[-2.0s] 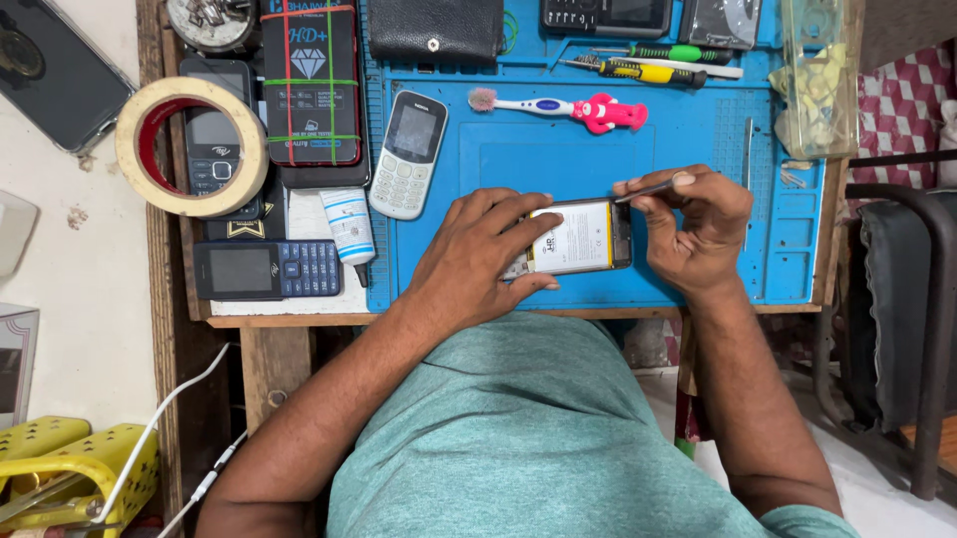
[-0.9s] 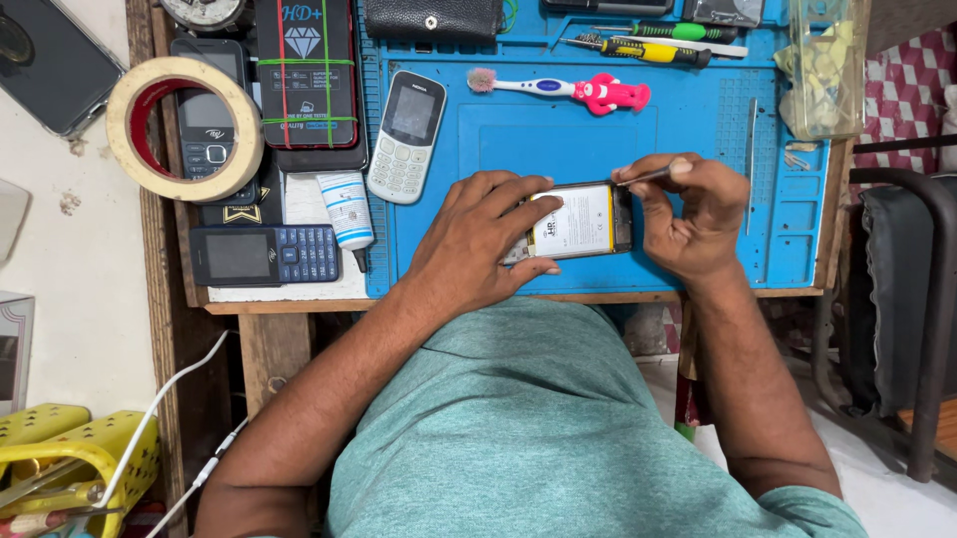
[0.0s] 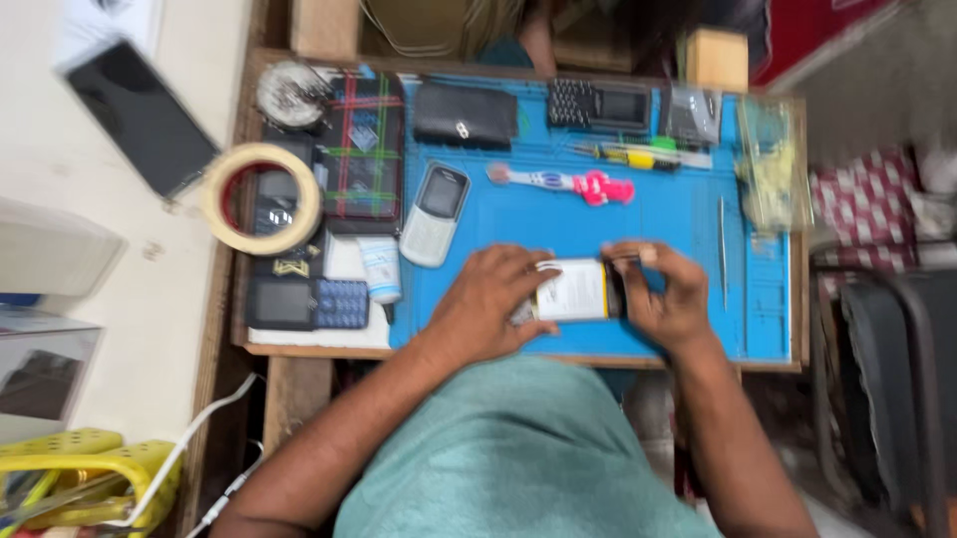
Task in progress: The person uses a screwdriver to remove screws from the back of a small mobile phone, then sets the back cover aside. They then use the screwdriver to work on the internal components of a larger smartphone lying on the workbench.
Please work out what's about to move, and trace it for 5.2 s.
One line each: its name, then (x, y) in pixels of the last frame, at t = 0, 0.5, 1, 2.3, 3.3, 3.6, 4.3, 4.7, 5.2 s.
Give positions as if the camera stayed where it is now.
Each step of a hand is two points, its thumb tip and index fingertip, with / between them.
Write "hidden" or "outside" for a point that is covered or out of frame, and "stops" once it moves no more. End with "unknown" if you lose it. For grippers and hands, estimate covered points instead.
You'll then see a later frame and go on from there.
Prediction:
slim copper precision screwdriver: (631, 257) hidden hidden (628, 281) (623, 282) (643, 275) (718, 261) (700, 252) (564, 191)
left hand: (553, 332)/(554, 268) (555, 386)/(556, 319) (518, 291)/(524, 278) (543, 359)/(546, 292) (543, 358)/(546, 293) (544, 358)/(546, 293) (545, 358)/(548, 298) (542, 356)/(547, 301) (536, 358)/(539, 302)
right hand: (624, 255)/(646, 246) (627, 299)/(659, 286) (585, 277)/(625, 270) (615, 289)/(659, 280) (608, 292)/(648, 282) (628, 277)/(683, 269) (737, 256)/(767, 255) (708, 248)/(759, 243) (556, 195)/(563, 186)

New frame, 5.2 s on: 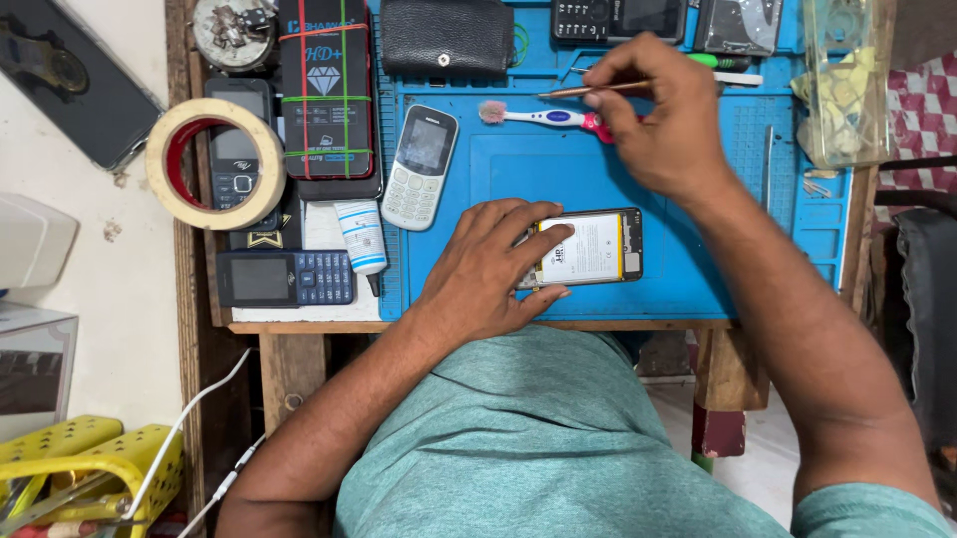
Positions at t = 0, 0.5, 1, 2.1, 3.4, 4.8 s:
yellow and black screwdriver: (675, 79) (675, 79) (721, 92) (824, 166) (720, 206) (715, 191)
left hand: (563, 294)/(567, 231) (564, 304)/(571, 198) (565, 304)/(572, 221) (564, 300)/(572, 236) (566, 290)/(572, 229) (565, 289)/(571, 228)
right hand: (591, 94)/(600, 80) (712, 112)/(723, 86) (768, 105)/(781, 95) (878, 173)/(936, 134) (676, 220)/(765, 200) (684, 212)/(770, 181)

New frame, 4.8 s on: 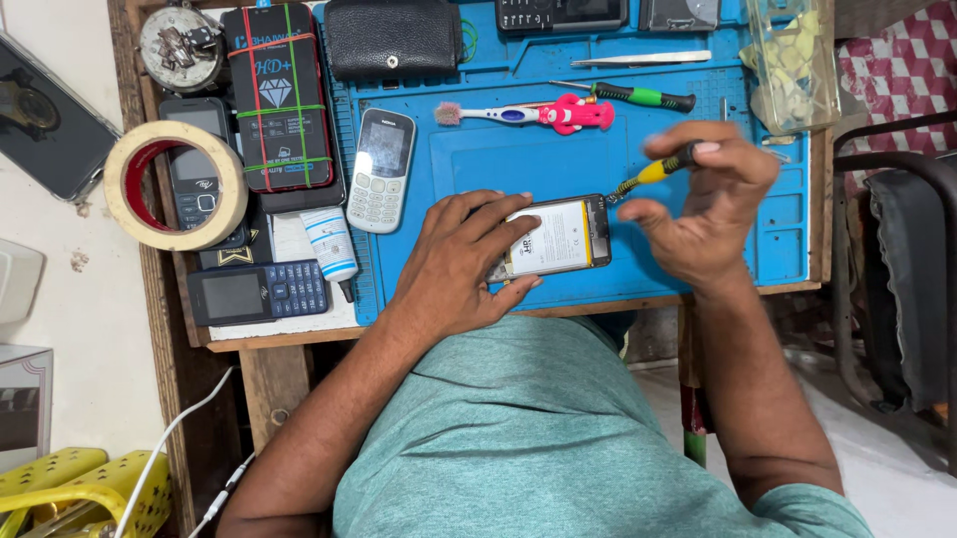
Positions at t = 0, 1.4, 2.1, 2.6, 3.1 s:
yellow and black screwdriver: (653, 170) (659, 185) (683, 180) (668, 178) (638, 197)
left hand: (534, 282)/(533, 222) (534, 280)/(535, 222) (590, 209)/(588, 187) (548, 179)/(546, 170) (546, 152)/(555, 96)
right hand: (634, 195)/(707, 157) (635, 217)/(707, 170) (668, 191)/(758, 167) (650, 187)/(722, 165) (611, 215)/(666, 196)

